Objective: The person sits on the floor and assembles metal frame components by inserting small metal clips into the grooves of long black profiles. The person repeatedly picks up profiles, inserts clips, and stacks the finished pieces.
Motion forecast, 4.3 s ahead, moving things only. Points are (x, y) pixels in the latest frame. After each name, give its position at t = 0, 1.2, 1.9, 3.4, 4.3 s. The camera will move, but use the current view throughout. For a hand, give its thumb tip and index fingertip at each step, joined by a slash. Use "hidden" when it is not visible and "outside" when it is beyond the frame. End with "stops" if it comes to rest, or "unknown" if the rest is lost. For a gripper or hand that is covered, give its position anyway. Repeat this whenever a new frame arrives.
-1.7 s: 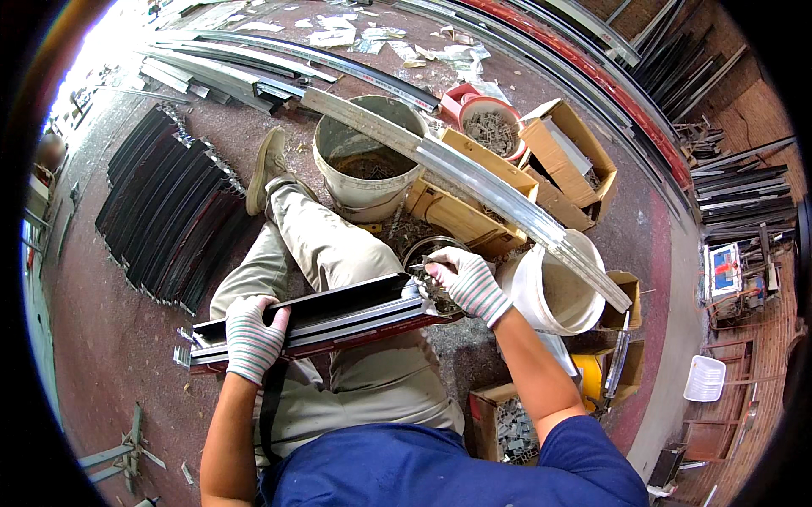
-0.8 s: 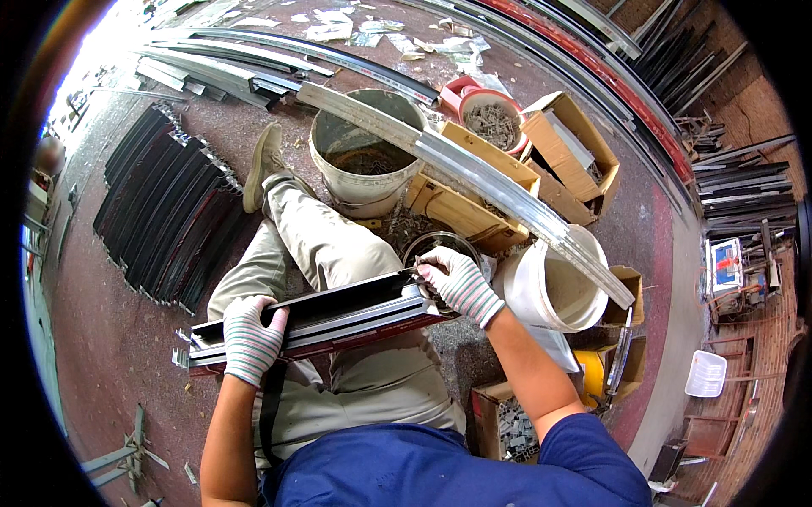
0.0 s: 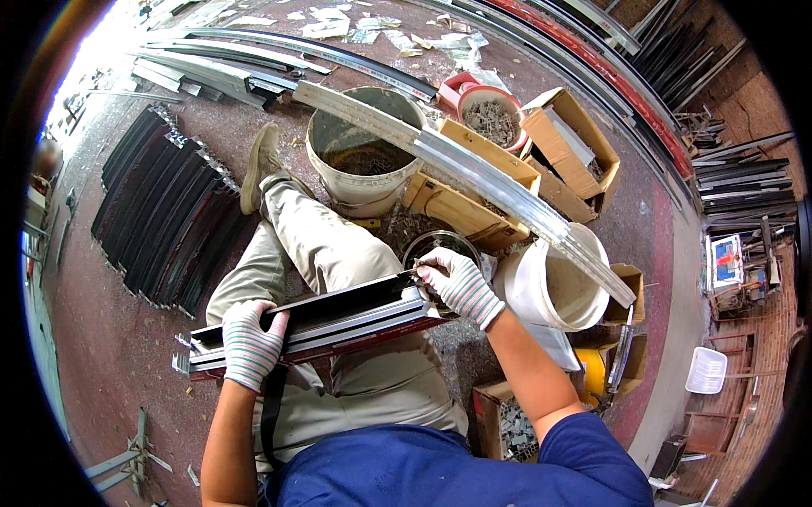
black metal profile with red film: (313, 324) (313, 326) (315, 325) (320, 328) (316, 341)
narrow metal insert: hidden hidden (545, 225) (497, 277) (447, 294)
left hand: (285, 314)/(272, 310) (292, 312)/(279, 315) (285, 314)/(271, 314) (291, 316)/(278, 313) (288, 331)/(272, 322)
right hand: (419, 271)/(417, 267) (412, 276)/(405, 275) (536, 231)/(552, 217) (508, 273)/(493, 266) (465, 291)/(451, 292)

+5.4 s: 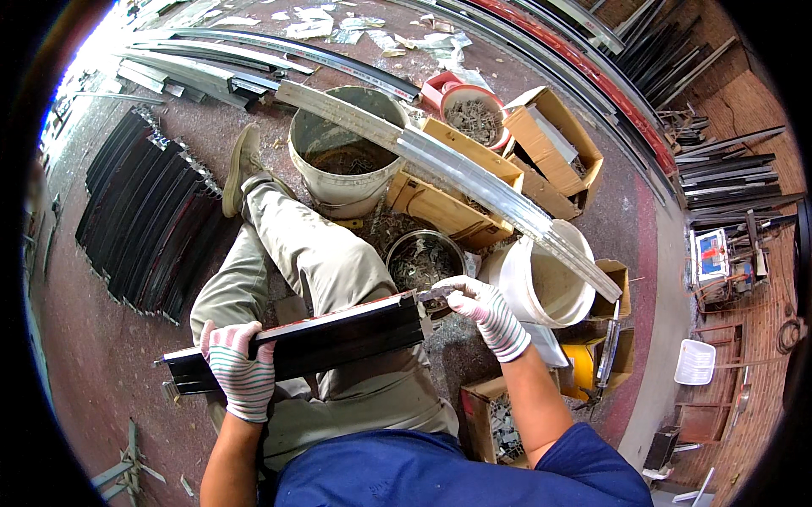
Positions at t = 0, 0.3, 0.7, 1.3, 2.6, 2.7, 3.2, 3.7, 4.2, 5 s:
black metal profile with red film: (299, 345) (300, 345) (299, 343) (299, 339) (289, 333) (288, 333) (299, 332) stops
flat silver metal bracket: hidden hidden hidden hidden (423, 141) (434, 143) (449, 296) (436, 312) (429, 312) (423, 312)
left hand: (273, 336)/(258, 327) (273, 335)/(258, 328) (271, 334)/(256, 327) (272, 329)/(259, 320) (283, 321)/(270, 317) (281, 320)/(268, 317) (274, 320)/(261, 316) stops
right hand: (449, 296)/(438, 292) (440, 296)/(435, 294) (438, 293)/(427, 292) (453, 304)/(444, 264) (421, 139)/(432, 105) (437, 146)/(450, 111) (471, 289)/(463, 267) (453, 306)/(448, 284) (441, 303)/(437, 285) (461, 299)/(443, 287)

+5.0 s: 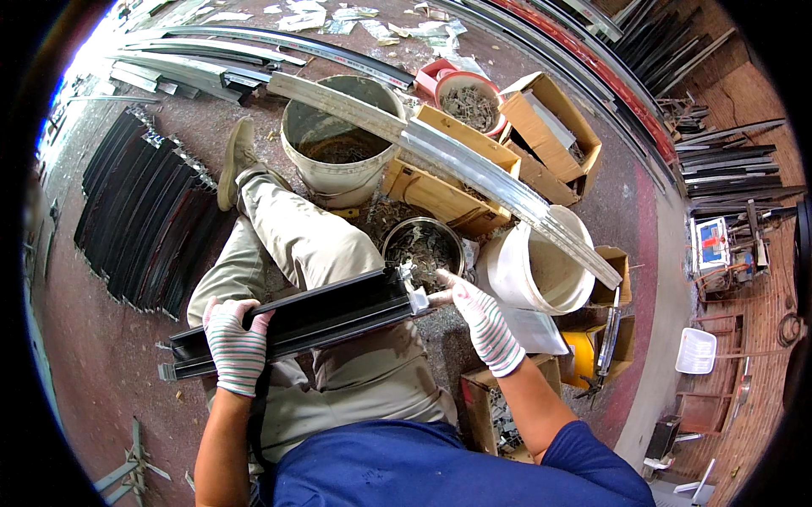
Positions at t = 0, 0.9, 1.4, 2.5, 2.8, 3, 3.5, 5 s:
black metal profile with red film: (296, 323) (319, 304) (327, 315) (328, 318) (327, 317) (321, 319) (319, 319) (326, 319)
small metal clip: hidden hidden (451, 265) (457, 283) (454, 309) (429, 366) (413, 373) (431, 304)
right hand: (456, 286)/(438, 274) (423, 281)/(428, 276) (452, 268)/(453, 256) (461, 291)/(459, 274) (460, 317)/(454, 303) (437, 361)/(427, 359) (415, 378)/(409, 368) (431, 314)/(428, 300)

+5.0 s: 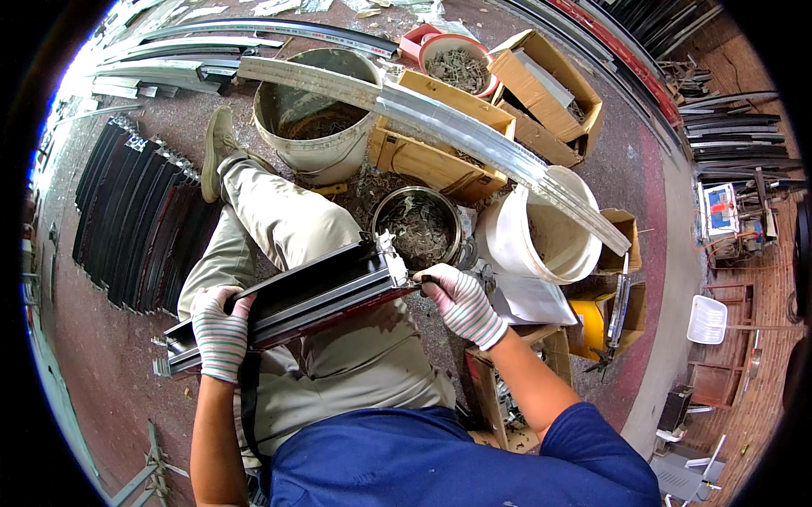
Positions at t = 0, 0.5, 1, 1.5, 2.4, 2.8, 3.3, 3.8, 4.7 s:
black metal profile with red film: (289, 308) (262, 316) (137, 395) (148, 428) (213, 446) (206, 440) (196, 437) stops
black metal profile with red film: hidden hidden (188, 255) (188, 255) (188, 255) (188, 255) (188, 255) (192, 268) (77, 369)
left hand: (250, 295)/(238, 294) (257, 292)/(248, 294) (229, 284)/(222, 289) (159, 409)/(156, 405) (238, 424)/(234, 425) (238, 417)/(231, 413) (212, 271)/(200, 261) (207, 274)/(198, 275) (111, 373)/(100, 367)
right hand: (421, 290)/(417, 275) (410, 294)/(412, 279) (437, 262)/(443, 231) (410, 202)/(418, 167) (422, 181)/(424, 154) (416, 199)/(419, 168) (399, 222)/(409, 184) (395, 222)/(411, 186) (400, 215)/(416, 192)

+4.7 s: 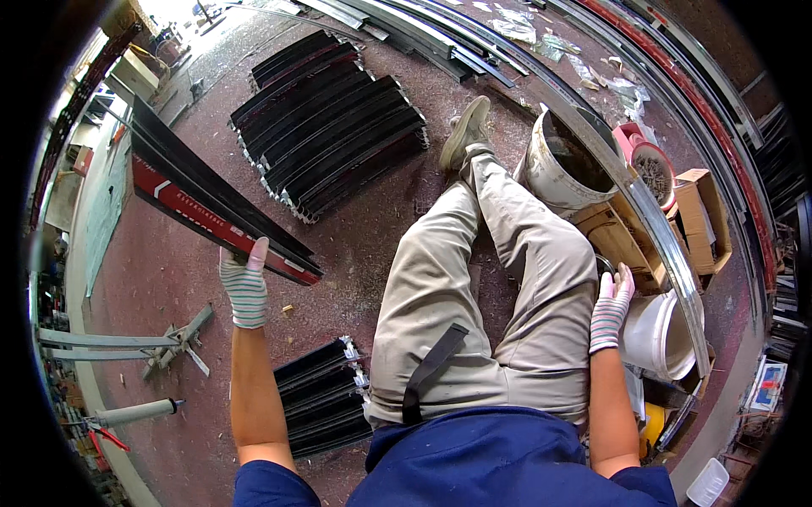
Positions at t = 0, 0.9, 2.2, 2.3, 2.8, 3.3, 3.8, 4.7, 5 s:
black metal profile with red film: (213, 207) (496, 287) (523, 298) stops
small metal clip: hidden hidden (611, 317) (614, 316) (604, 324) (603, 323) (603, 323) (592, 322) (572, 327)
left hand: (261, 241)/(247, 226) (461, 325)/(454, 316) (488, 330)/(484, 323) stops
right hand: (608, 274)/(622, 263) (562, 313)/(564, 312) (612, 322)/(616, 311) (615, 322)/(623, 317) (609, 334)/(613, 327) (609, 332)/(612, 324) (611, 332)/(612, 325) (598, 333)/(597, 329) (656, 300)/(664, 290)

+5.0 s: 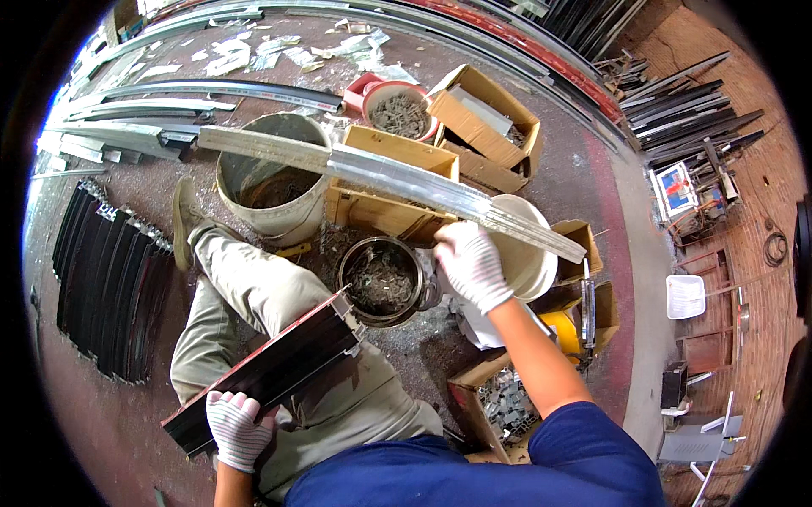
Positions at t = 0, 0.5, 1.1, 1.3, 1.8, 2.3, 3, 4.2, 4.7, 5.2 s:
narrow metal insert: hidden (482, 211) (494, 215) (476, 232) (382, 323) (378, 322) (375, 324) hidden hidden hidden
flat silver metal bracket: hidden hidden hidden hidden hidden hidden hidden (340, 158) (396, 168) (366, 292)
left hand: (273, 412)/(255, 418) (273, 412)/(254, 415) (274, 410)/(255, 414) (275, 411)/(256, 416) (282, 409)/(262, 416) (282, 409)/(264, 416) (282, 409)/(262, 415) (286, 414)/(274, 416) (286, 406)/(268, 410) (285, 407)/(263, 410)
right hand: (435, 258)/(439, 240) (480, 223)/(492, 197) (482, 228)/(503, 204) (466, 248)/(478, 222) (394, 328)/(389, 314) (389, 325)/(383, 311) (421, 322)/(394, 296) (340, 164)/(343, 130) (393, 178)/(408, 147) (384, 290)/(378, 260)

